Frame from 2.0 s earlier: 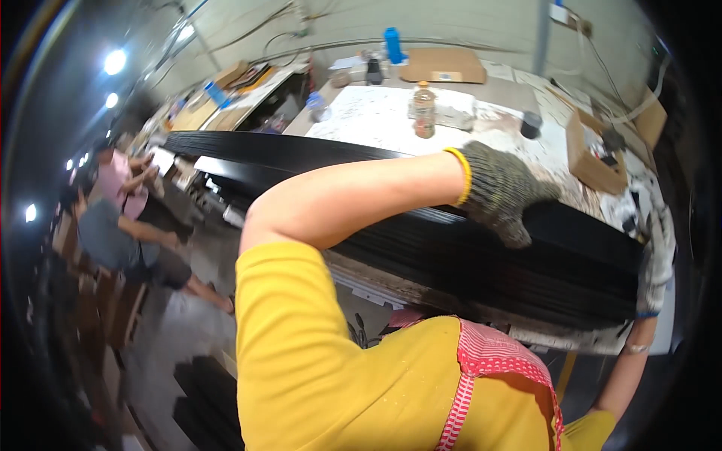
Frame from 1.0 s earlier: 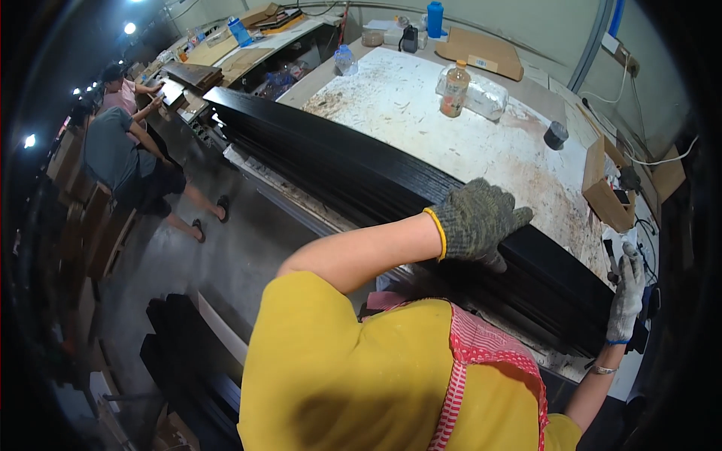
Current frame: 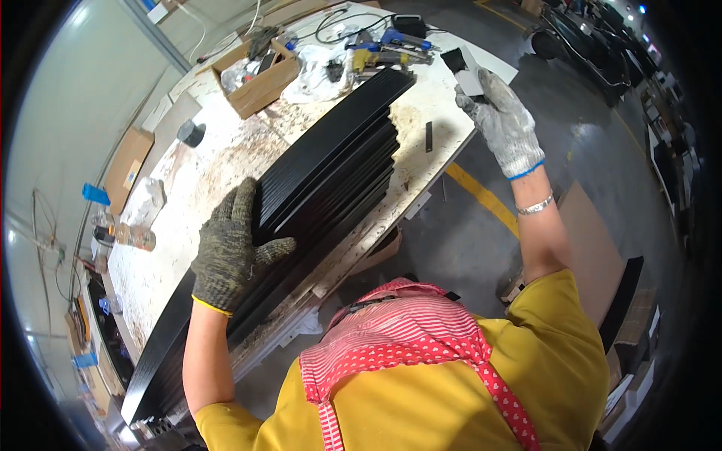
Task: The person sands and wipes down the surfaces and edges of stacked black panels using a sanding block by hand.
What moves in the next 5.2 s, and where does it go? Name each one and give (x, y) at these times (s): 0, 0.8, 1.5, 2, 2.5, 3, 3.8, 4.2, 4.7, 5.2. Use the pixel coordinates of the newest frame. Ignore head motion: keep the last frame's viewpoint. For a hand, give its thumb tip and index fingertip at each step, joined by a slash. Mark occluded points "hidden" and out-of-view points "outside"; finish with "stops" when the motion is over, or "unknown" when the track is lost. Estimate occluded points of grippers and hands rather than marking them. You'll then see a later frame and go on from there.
long black wood-grain panel: (271, 209) (274, 193) (268, 194) (247, 223) (221, 254) (205, 271) (185, 300) (179, 313) (162, 340) (165, 340)
white sanding block: (464, 72) (434, 89) (413, 91) (397, 107) (334, 180) (287, 205) (167, 384) (163, 367) (153, 397) (142, 412)
left hand: (284, 243)/(244, 183) (268, 236)/(232, 200) (270, 229)/(237, 192) (205, 317)/(168, 267) (194, 330)/(163, 295) (192, 327)/(160, 294) (157, 385)/(132, 363) (159, 386)/(131, 364) (159, 387)/(129, 363) (144, 411)/(122, 392)
right hand: (469, 92)/(465, 78) (443, 88)/(432, 75) (415, 113)/(415, 102) (392, 127)/(396, 104) (337, 192)/(339, 168) (282, 221)/(281, 200) (176, 390)/(166, 384) (174, 376)/(165, 372) (168, 405)/(147, 396) (153, 417)/(138, 411)

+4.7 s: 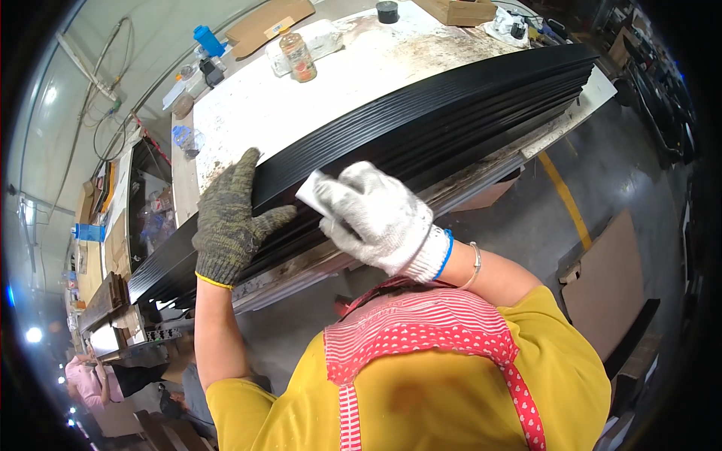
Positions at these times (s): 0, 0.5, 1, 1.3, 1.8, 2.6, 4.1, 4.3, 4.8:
long black wood-grain panel: (359, 130) (334, 147) (294, 172) (275, 178) (223, 213) (240, 225) (238, 204) (270, 185) (345, 141)
white sanding block: (319, 194) (222, 249) (205, 249) (204, 257) (163, 280) (130, 287) (224, 186) (247, 167) (347, 105)
left hand: (285, 213)/(252, 154) (174, 286)/(151, 245) (175, 285)/(153, 241) (154, 301)/(140, 263) (165, 291)/(148, 260) (210, 294)/(187, 261) (191, 275)/(177, 260) (195, 257)/(176, 234) (255, 225)/(203, 170)
right hand: (332, 222)/(315, 182) (241, 266)/(218, 240) (229, 269)/(196, 244) (221, 273)/(193, 251) (180, 294)/(154, 277) (133, 278)/(127, 279) (219, 189)/(228, 167) (246, 166)/(248, 155) (358, 100)/(348, 88)

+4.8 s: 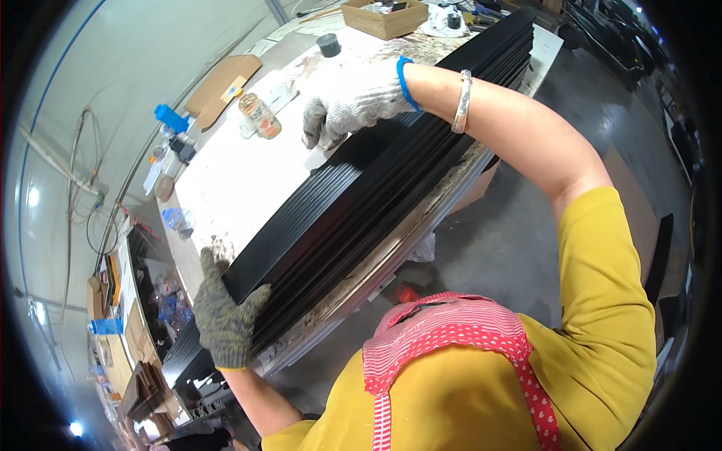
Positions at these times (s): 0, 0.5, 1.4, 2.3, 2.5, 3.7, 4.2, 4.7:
long black wood-grain panel: (327, 189) (375, 150) (428, 95) (454, 80) (452, 76) (376, 125) (352, 157) (328, 195)
white sanding block: (319, 156) (381, 106) (450, 48) (512, 10) (526, 11) hidden hidden hidden
left hand: (268, 290)/(204, 251) (281, 276)/(221, 234) (339, 206)/(292, 168) (428, 132)/(378, 105) (431, 130)/(377, 103) (448, 108)/(404, 79) (443, 102)/(407, 87) (462, 116)/(425, 92)
right hand: (328, 148)/(315, 138) (386, 102)/(374, 96) (458, 44)/(442, 43) (518, 13)/(508, 9) (524, 11)/(518, 7) unknown

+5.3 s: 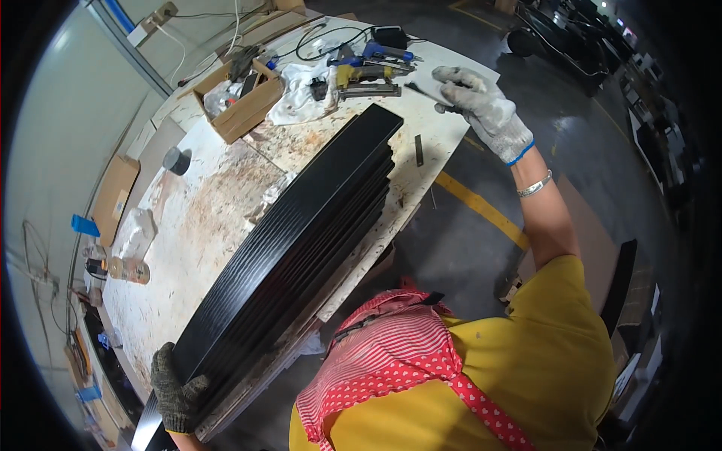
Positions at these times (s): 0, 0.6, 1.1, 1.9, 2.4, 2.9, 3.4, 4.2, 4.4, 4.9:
long black wood-grain panel: (246, 282) (251, 267) (248, 267) (224, 296) (220, 306) (221, 302) (219, 305) (315, 205) stops
white sanding block: (429, 92) (419, 121) (414, 122) (375, 153) (382, 160) (338, 203) (259, 300) (426, 105) (381, 113) (367, 113)
left hand: (209, 379)/(166, 347) (222, 354)/(181, 321) (219, 349)/(179, 317) (218, 339)/(185, 310) (220, 335)/(185, 307) (224, 332)/(187, 305) (230, 330)/(189, 300) (137, 222)/(137, 198) (251, 105)/(249, 99) (297, 99)/(305, 85)
right hand: (441, 86)/(430, 75) (432, 131)/(426, 115) (423, 138)/(417, 117) (379, 181)/(367, 158) (382, 190)/(373, 168) (338, 225)/(330, 211) (277, 307)/(270, 292) (431, 120)/(434, 107) (385, 130)/(392, 108) (387, 120)/(376, 110)

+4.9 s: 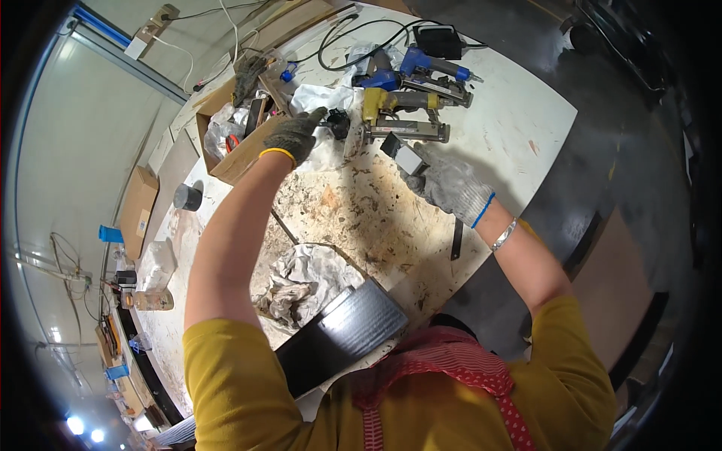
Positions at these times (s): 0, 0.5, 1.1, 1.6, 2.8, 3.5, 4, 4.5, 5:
white sanding block: (403, 154) (367, 118) (330, 113) (344, 122) (346, 121) (343, 107) (344, 114) (421, 158) (450, 298)
thin black blade: hidden hidden (299, 123) (312, 119) (328, 126) (327, 116) hidden hidden hidden
left hand: (313, 134)/(324, 112) (316, 119)/(311, 122) (301, 128)/(303, 135) (300, 130)/(305, 135) (317, 143)/(319, 147) (318, 117)/(314, 121) (326, 114)/(319, 113) (233, 180)/(239, 173) (187, 401)/(180, 387)
right hand: (428, 168)/(415, 151) (375, 124)/(375, 116) (343, 119)/(347, 106) (356, 124)/(347, 118) (366, 137)/(354, 110) (339, 104)/(352, 99) (342, 113)/(352, 106) (438, 164)/(424, 153) (452, 322)/(466, 294)

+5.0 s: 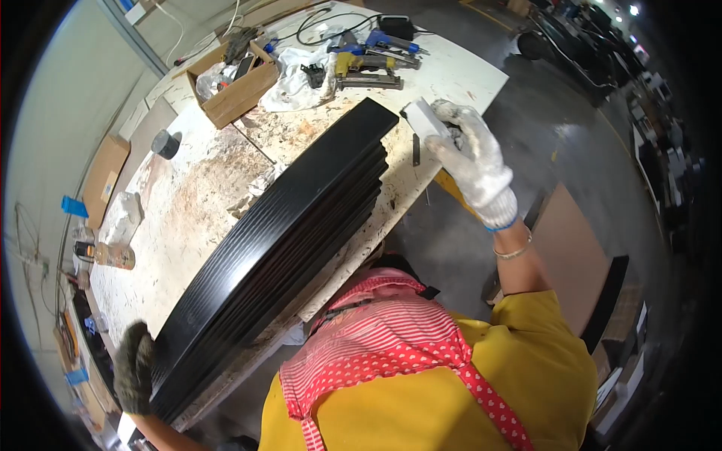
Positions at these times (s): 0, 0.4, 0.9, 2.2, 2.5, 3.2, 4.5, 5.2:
long black wood-grain panel: (231, 265) (217, 272) (205, 280) (170, 328) (154, 358) (153, 356) (126, 424) (120, 443)
white sanding block: (425, 122) (371, 168) (331, 197) (163, 384) (155, 377) (145, 409) (130, 437) (102, 430)
left hand: (146, 340)/(140, 328) (148, 354)/(144, 341) (147, 353)/(143, 340) (127, 401)/(121, 391) (115, 409)/(107, 397) (121, 420)/(115, 407) (119, 426)/(116, 416) (138, 448)/(124, 439)
right hand: (431, 146)/(435, 115) (370, 197)/(368, 165) (335, 224)/(332, 191) (182, 396)/(165, 388) (169, 385)/(154, 381) (156, 415)/(140, 408) (141, 443)/(128, 437) (107, 431)/(99, 427)

